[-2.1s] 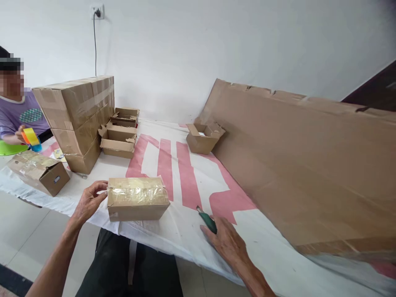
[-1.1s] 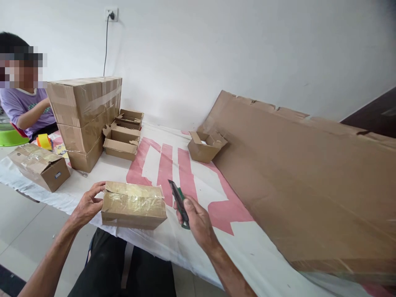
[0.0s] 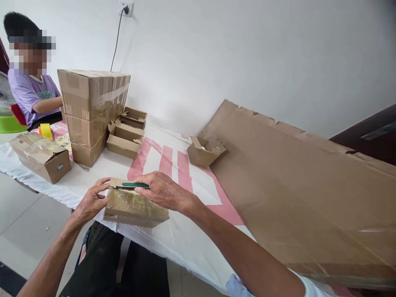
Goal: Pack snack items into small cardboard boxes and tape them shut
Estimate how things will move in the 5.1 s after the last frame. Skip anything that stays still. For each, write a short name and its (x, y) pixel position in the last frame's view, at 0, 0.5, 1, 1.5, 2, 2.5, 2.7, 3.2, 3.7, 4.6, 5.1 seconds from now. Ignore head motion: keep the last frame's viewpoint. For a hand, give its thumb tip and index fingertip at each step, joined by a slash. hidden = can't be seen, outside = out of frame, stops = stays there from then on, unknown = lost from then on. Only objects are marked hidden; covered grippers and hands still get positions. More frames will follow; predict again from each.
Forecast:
small cardboard box with yellowish tape: (135, 206) (135, 204) (133, 199) (133, 199) (142, 205) (146, 206) (146, 204) (144, 209) (146, 208) (148, 208) (153, 208)
green utility knife: (134, 186) (130, 183) (194, 195) (200, 220) (232, 233) stops
green and clear snack bag: hidden hidden hidden (153, 204) (153, 204) (153, 204) (153, 204) (148, 204) (138, 205) (156, 199) (178, 176)
left hand: (116, 198)/(120, 189) (115, 195)/(119, 187) (112, 193)/(115, 183) (116, 206)/(119, 170) (134, 213)/(131, 173) (133, 194)/(132, 173) (120, 191)/(123, 176) (130, 217)/(125, 184) (134, 221)/(129, 181) (134, 218)/(129, 178) (144, 191)/(135, 162)
right hand: (138, 187)/(133, 193) (129, 182)/(134, 189) (191, 194)/(195, 200) (192, 219)/(190, 214) (163, 205)/(171, 182) (191, 203)/(189, 189) (192, 200)/(184, 195) (164, 213)/(163, 208) (145, 212)/(146, 211) (158, 184)/(154, 190) (191, 154)/(185, 154)

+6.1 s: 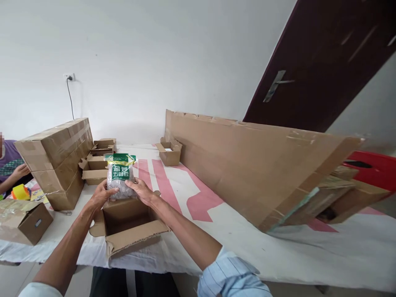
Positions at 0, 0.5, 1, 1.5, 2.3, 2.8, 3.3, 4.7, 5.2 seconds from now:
small cardboard box with yellowish tape: (129, 222) (129, 222) (129, 222) (129, 222) (129, 222) (129, 222) (133, 223) (132, 229) (134, 232)
green and clear snack bag: (120, 176) (120, 179) (120, 178) (120, 170) (109, 149) (102, 177) (106, 183) (105, 174) (107, 170)
left hand: (120, 190)/(118, 183) (120, 192)/(118, 186) (120, 193)/(118, 184) (120, 188)/(118, 177) (108, 165)/(105, 155) (93, 182)/(94, 176) (105, 179)/(102, 178) (109, 179)/(104, 178) (110, 174)/(106, 173)
right hand: (125, 181)/(123, 180) (125, 184)/(124, 182) (126, 184)/(125, 182) (127, 185)/(125, 176) (121, 171)/(120, 157) (171, 193)/(170, 190) (172, 214)/(170, 212) (169, 223)/(164, 224) (169, 224)/(164, 225)

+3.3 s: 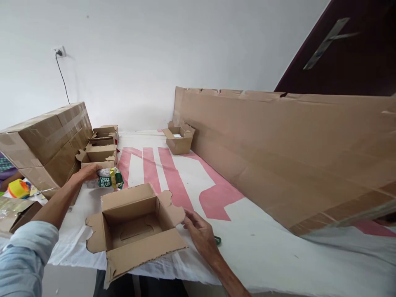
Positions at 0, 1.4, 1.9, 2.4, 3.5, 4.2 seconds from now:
small cardboard box with yellowish tape: (135, 227) (135, 231) (137, 234) (138, 231) (99, 166) (96, 173)
green and clear snack bag: (105, 178) (105, 167) (106, 162) (117, 169) stops
left hand: (104, 173)/(100, 173) (109, 172)/(104, 171) (110, 167)/(106, 165) (143, 213)/(140, 207) (96, 175)/(95, 172) (43, 237)/(63, 199)
right hand: (182, 214)/(178, 210) (177, 223)/(171, 223) (177, 223)/(171, 224) (175, 220)/(171, 225) (175, 220)/(168, 214) (175, 225)/(170, 219)

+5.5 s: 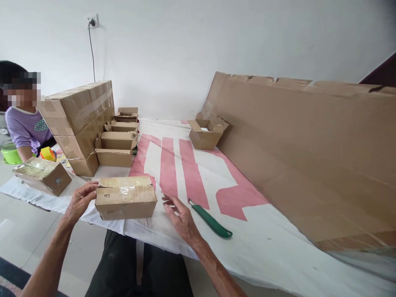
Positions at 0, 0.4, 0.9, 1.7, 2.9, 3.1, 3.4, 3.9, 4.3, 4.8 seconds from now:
green utility knife: (210, 219) (210, 219) (203, 214) (151, 194) (143, 185) (140, 186) (147, 184) (174, 179) (148, 182) (139, 186)
small taped cardboard box with label: (126, 198) (131, 201) (136, 200) stops
left hand: (102, 191)/(103, 190) (109, 200)/(110, 189) (114, 201)/(117, 190) (115, 206)/(117, 191) (112, 204)/(119, 193) (112, 202)/(119, 193) (111, 202)/(119, 192) (114, 202)/(120, 192) stops
right hand: (165, 204)/(162, 196) (158, 209)/(156, 193) (202, 219)/(202, 213) (150, 193)/(147, 198) (143, 185)/(152, 188) (142, 184)/(153, 186) (149, 182)/(156, 186) (175, 178)/(176, 184) (151, 181)/(152, 188) (144, 184)/(153, 190)

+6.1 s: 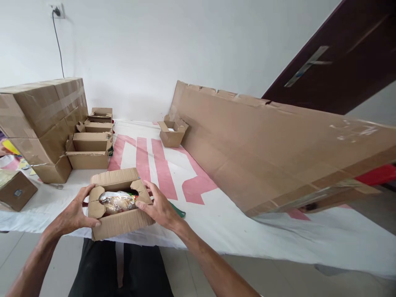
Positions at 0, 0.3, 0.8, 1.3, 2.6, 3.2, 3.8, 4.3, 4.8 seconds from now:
small taped cardboard box with label: (119, 205) (125, 206) (127, 204) (126, 204) (123, 202) (124, 207) (123, 203) stops
red rice cracker bag: (118, 201) (118, 201) (118, 201) (118, 201) (121, 195) (128, 171) (124, 162) (128, 164) (108, 147)
left hand: (101, 220)/(98, 183) (108, 218)/(104, 180) (105, 204)/(99, 180) (100, 208)/(99, 191) (108, 216)/(101, 180) (107, 220)/(98, 181) (101, 170)/(99, 163) (97, 171)/(93, 152) (102, 154)/(95, 148)
right hand: (138, 200)/(141, 181) (142, 200)/(142, 177) (163, 189)/(158, 174) (161, 191)/(150, 189) (141, 185)/(140, 192) (150, 154)/(151, 161) (148, 141)/(148, 147) (137, 135)/(138, 139) (124, 132)/(131, 119)

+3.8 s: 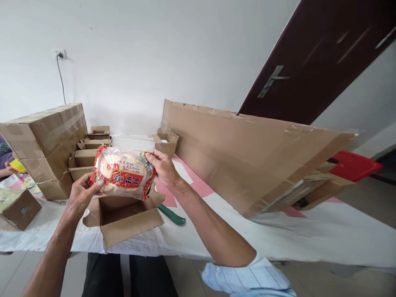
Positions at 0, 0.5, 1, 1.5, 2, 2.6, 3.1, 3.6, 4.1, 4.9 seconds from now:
red rice cracker bag: (124, 173) (130, 174) (110, 160) (112, 162) (114, 168) (113, 168) (115, 144) (120, 140) (100, 127) (90, 178)
left hand: (105, 181)/(103, 176) (101, 181)/(97, 166) (105, 167)/(98, 162) (107, 175)/(107, 168) (109, 178)/(108, 174) (109, 176)/(106, 174) (110, 160)/(107, 149) (115, 159)/(111, 146) (95, 147)/(89, 135) (82, 177)/(84, 170)
right hand: (142, 154)/(143, 159) (133, 150)/(134, 153) (123, 148)/(128, 137) (122, 169)/(125, 167) (121, 173)/(126, 174) unknown

